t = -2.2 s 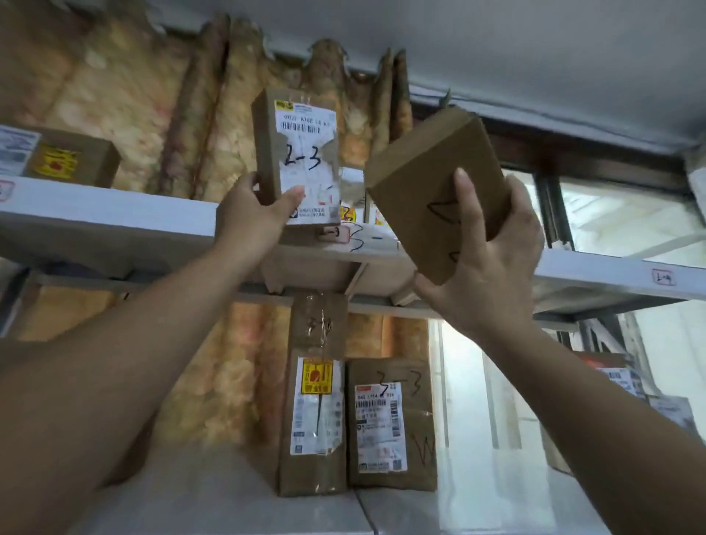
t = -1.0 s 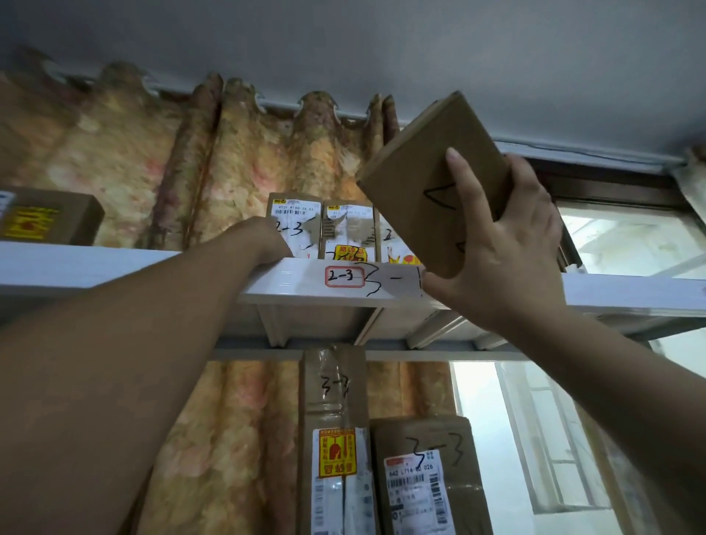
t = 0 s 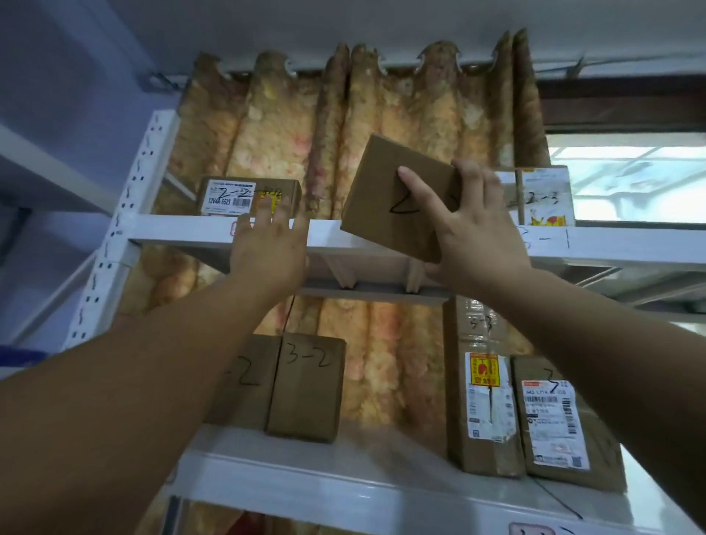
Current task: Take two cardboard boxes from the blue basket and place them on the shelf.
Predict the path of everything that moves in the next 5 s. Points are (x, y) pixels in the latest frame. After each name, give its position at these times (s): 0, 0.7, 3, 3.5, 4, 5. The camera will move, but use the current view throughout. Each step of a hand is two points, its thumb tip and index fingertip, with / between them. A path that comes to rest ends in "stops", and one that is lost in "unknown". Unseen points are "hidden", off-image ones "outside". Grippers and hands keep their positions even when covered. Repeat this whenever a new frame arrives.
plain brown cardboard box marked 2-2: (403, 199) (302, 183) (282, 203) (262, 207) hidden hidden
left hand: (302, 250)/(299, 203) (249, 222)/(240, 214) (199, 200)/(197, 203) (194, 248)/(188, 211) (28, 385)/(27, 328) unknown
right hand: (428, 262)/(410, 161) (331, 211)/(304, 151) (308, 187)/(312, 165) (207, 256)/(206, 242) (73, 359)/(73, 312) unknown

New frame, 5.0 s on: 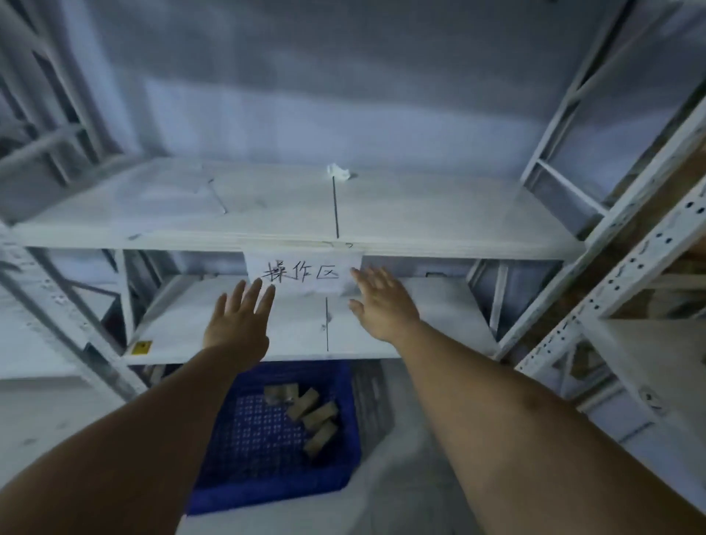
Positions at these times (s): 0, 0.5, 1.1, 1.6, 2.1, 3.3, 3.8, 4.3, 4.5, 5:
small labeled cardboard box marked 2-4: (320, 416) (320, 416) (320, 416) (320, 416) (320, 416) (304, 433) (300, 427) (306, 386) (313, 374) (341, 317)
small labeled cardboard box marked 4-3: (320, 439) (320, 439) (320, 439) (320, 439) (320, 439) (325, 442) (325, 431) (329, 403) (337, 387) (375, 356)
left hand: (259, 328)/(268, 279) (211, 387)/(219, 351) (270, 403)/(272, 391) (289, 428)/(293, 429) (300, 428)/(309, 421) (300, 449)/(292, 426) (291, 437)/(288, 422) (299, 397)/(303, 390) (306, 385)/(304, 372) (332, 327)/(338, 321)
right hand: (349, 295)/(355, 264) (302, 376)/(313, 340) (328, 409)/(340, 387) (318, 442)/(324, 427) (314, 455)/(313, 436) (311, 445)/(339, 441) (329, 440)/(327, 435) (338, 397)/(328, 401) (339, 373)/(327, 387) (376, 351)/(389, 359)

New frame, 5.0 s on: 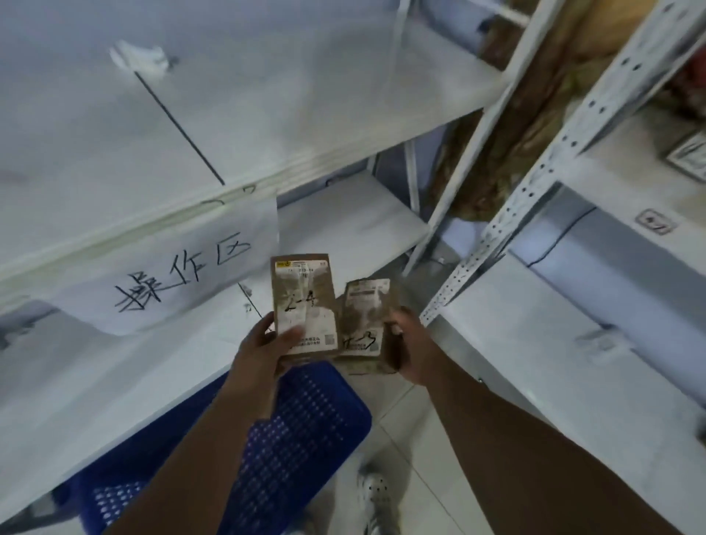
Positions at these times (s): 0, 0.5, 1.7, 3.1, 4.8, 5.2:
small labeled cardboard box marked 2-4: (304, 307) (491, 191) hidden hidden hidden hidden
small labeled cardboard box marked 4-3: (367, 324) (598, 235) hidden hidden hidden hidden
left hand: (305, 331)/(302, 313) (470, 209)/(474, 199) unknown
right hand: (370, 320)/(378, 313) (619, 235)/(575, 231) unknown

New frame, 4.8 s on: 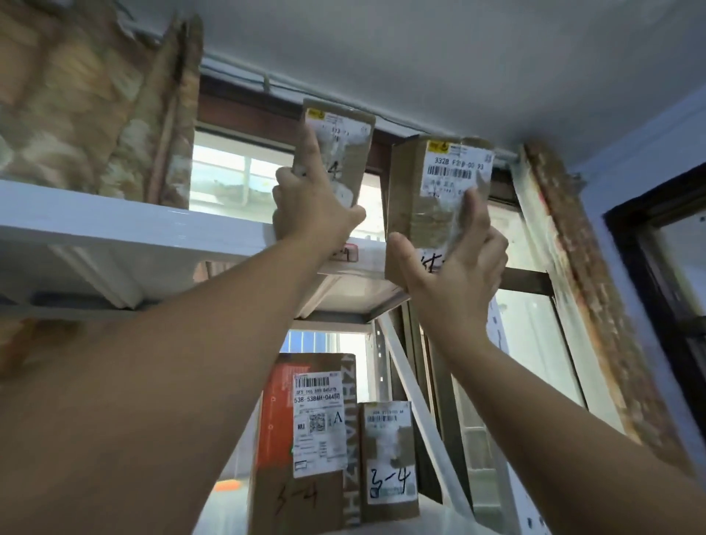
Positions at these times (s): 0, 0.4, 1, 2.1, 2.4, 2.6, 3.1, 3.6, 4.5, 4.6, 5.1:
small labeled cardboard box marked 2-4: (334, 157) (339, 197) (342, 206) (318, 215) hidden hidden hidden hidden hidden hidden hidden
small labeled cardboard box marked 4-3: (439, 210) (448, 237) (455, 237) (299, 336) (214, 459) outside outside outside outside outside outside
left hand: (363, 203)/(301, 119) (362, 224)/(308, 158) (367, 235)/(297, 178) (270, 350)/(253, 334) (156, 475)/(158, 448) outside outside unknown
right hand: (394, 232)/(474, 182) (401, 264)/(476, 216) (411, 260)/(504, 221) (272, 390)/(343, 322) (253, 481)/(264, 434) outside outside unknown

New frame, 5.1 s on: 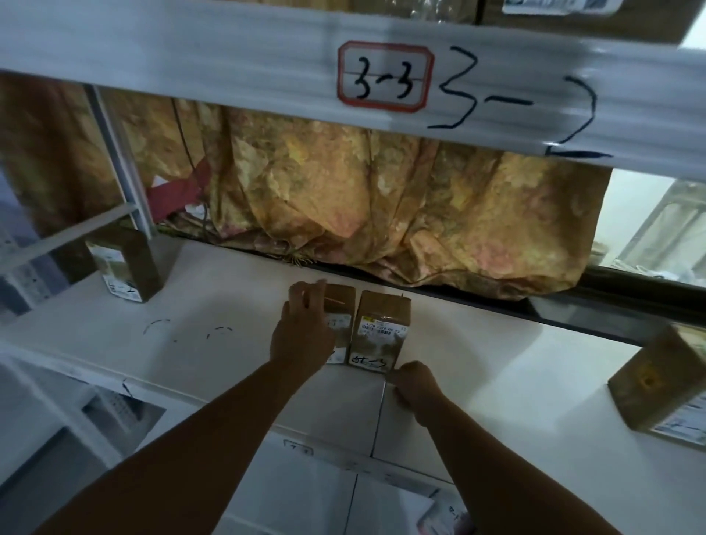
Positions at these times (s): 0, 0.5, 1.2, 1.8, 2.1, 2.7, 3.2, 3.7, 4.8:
left hand: (325, 327)/(319, 280) (230, 485)/(220, 433) unknown
right hand: (384, 382)/(393, 382) (309, 403)/(288, 400) outside unknown

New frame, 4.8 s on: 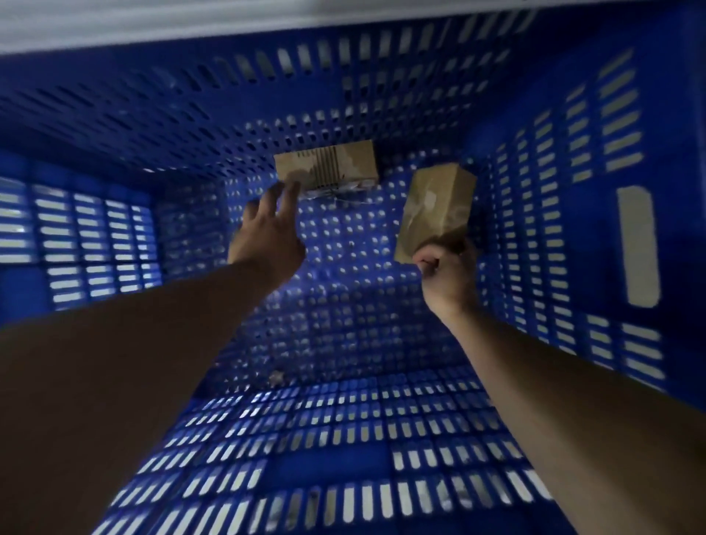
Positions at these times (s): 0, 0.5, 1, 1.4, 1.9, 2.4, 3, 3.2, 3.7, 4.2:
small labeled cardboard box marked 4-2: (328, 170) (336, 185) (373, 238) (357, 231) hidden hidden hidden hidden hidden hidden
small labeled cardboard box marked 2-2: (436, 212) (426, 251) (457, 257) (557, 282) hidden hidden hidden hidden hidden hidden
left hand: (293, 235)/(290, 176) (316, 211)/(297, 187) (351, 248)/(348, 264) (284, 265)/(335, 288) unknown
right hand: (425, 270)/(413, 262) (429, 281)/(413, 268) (498, 307)/(502, 249) outside/(616, 228) unknown

